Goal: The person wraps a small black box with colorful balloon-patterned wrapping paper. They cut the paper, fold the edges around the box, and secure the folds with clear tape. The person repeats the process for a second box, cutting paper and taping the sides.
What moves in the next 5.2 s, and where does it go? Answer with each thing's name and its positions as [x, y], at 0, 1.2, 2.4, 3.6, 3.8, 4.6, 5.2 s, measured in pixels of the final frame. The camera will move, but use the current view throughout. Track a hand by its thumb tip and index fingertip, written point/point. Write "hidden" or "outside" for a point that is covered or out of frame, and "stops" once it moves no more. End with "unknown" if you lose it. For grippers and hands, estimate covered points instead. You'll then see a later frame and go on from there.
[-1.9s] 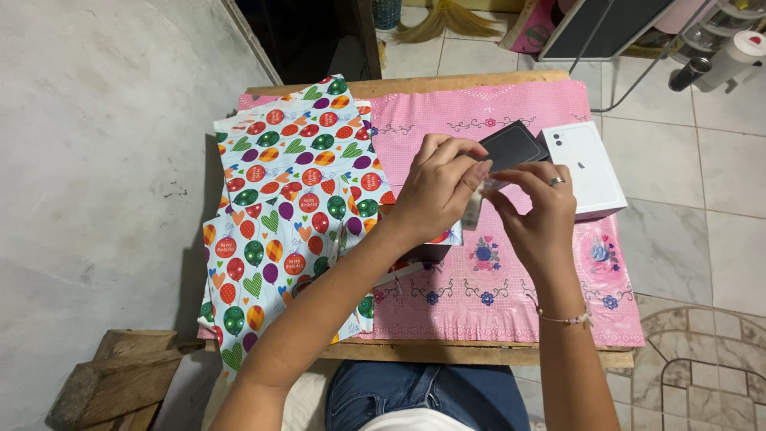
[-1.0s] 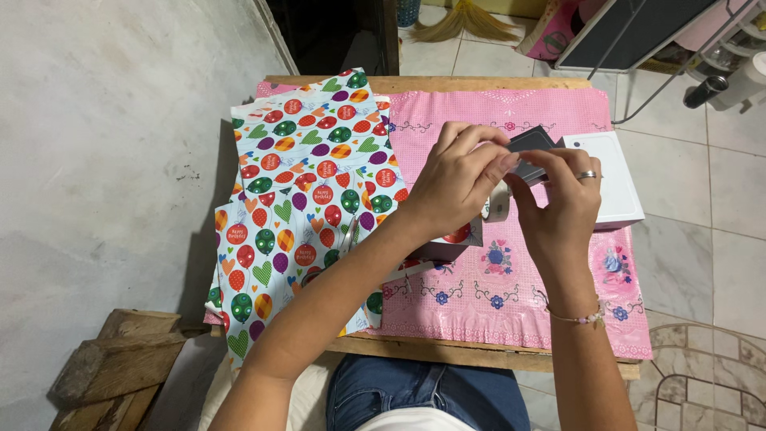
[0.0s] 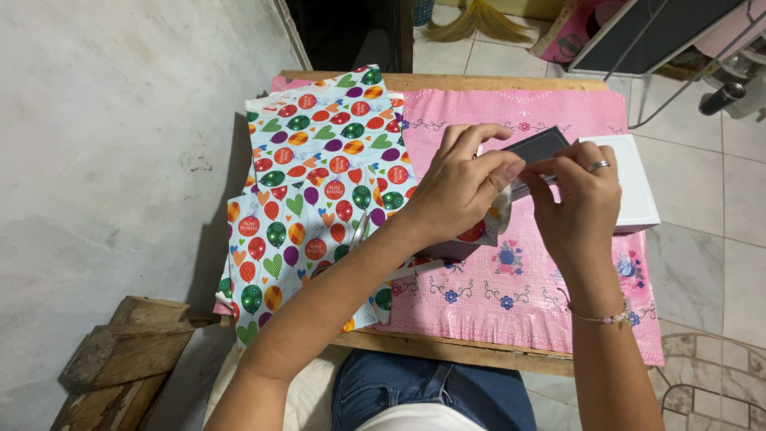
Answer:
roll of clear tape: [500, 208] [515, 208] [603, 196] [575, 202] [578, 201] [572, 254] [572, 254]
black-handled scissors: [358, 233] [348, 250] [522, 162] [520, 181] [520, 180] [493, 156] [363, 202]
cut piece of clear tape: hidden hidden hidden hidden hidden [613, 174] [525, 179]
left hand: [518, 169]/[518, 164] [344, 279]/[330, 282] [490, 181]/[463, 141] [481, 183]/[473, 163] [481, 181]/[471, 165] [455, 166]/[449, 153] [344, 195]/[342, 198]
right hand: [524, 173]/[532, 167] [546, 179]/[553, 172] [610, 176]/[613, 169] [597, 184]/[595, 178] [594, 183]/[594, 176] [620, 180]/[631, 177] [491, 232]/[528, 191]

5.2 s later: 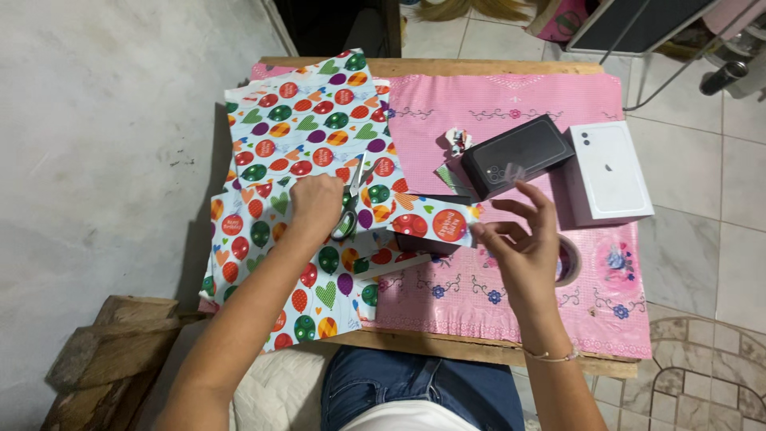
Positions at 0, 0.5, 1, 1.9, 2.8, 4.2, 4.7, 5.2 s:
small strip of balloon wrapping paper: [433, 221] [429, 219] [429, 214] [435, 221] [450, 219] stops
cut piece of clear tape: [515, 174] [516, 168] [517, 165] [510, 170] [503, 186] [482, 215] stops
left hand: [333, 190]/[331, 193] [403, 208]/[392, 216] [401, 208]/[393, 213] [413, 238]/[447, 207] [435, 238]/[479, 215] [437, 237]/[477, 214] [437, 238]/[477, 214] [440, 236]/[473, 200]
right hand: [479, 229]/[517, 186] [481, 218]/[520, 180] [479, 215]/[519, 178] [479, 217]/[513, 182] [494, 221]/[506, 196] [494, 226]/[489, 225] [486, 226]/[486, 225] [483, 226]/[484, 224]

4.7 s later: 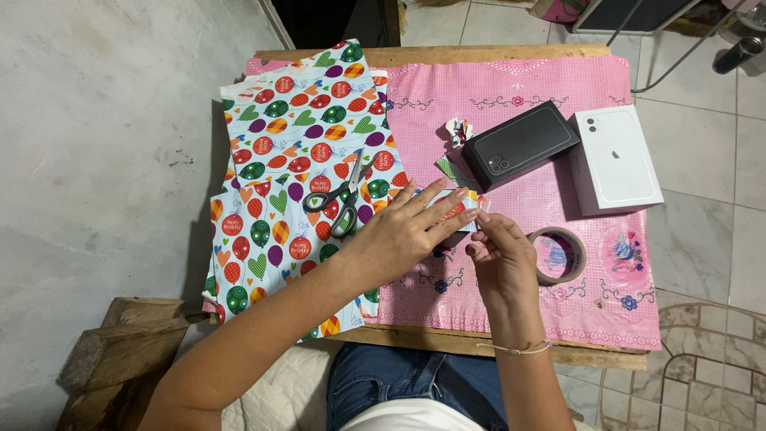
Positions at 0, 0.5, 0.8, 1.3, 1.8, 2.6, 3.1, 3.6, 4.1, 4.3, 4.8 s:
left hand: [437, 231]/[476, 206] [439, 229]/[472, 191] [442, 231]/[479, 204] [437, 229]/[472, 197] [443, 235]/[481, 211] [430, 229]/[455, 205] stops
right hand: [487, 217]/[487, 216] [484, 217]/[485, 215] [484, 220]/[486, 212] [499, 223]/[491, 217] [507, 225]/[493, 221] [481, 217]/[474, 219] [479, 218]/[471, 218] [475, 217]/[475, 223] [469, 222]/[472, 237] [482, 222]/[477, 223] [474, 241]/[469, 206]

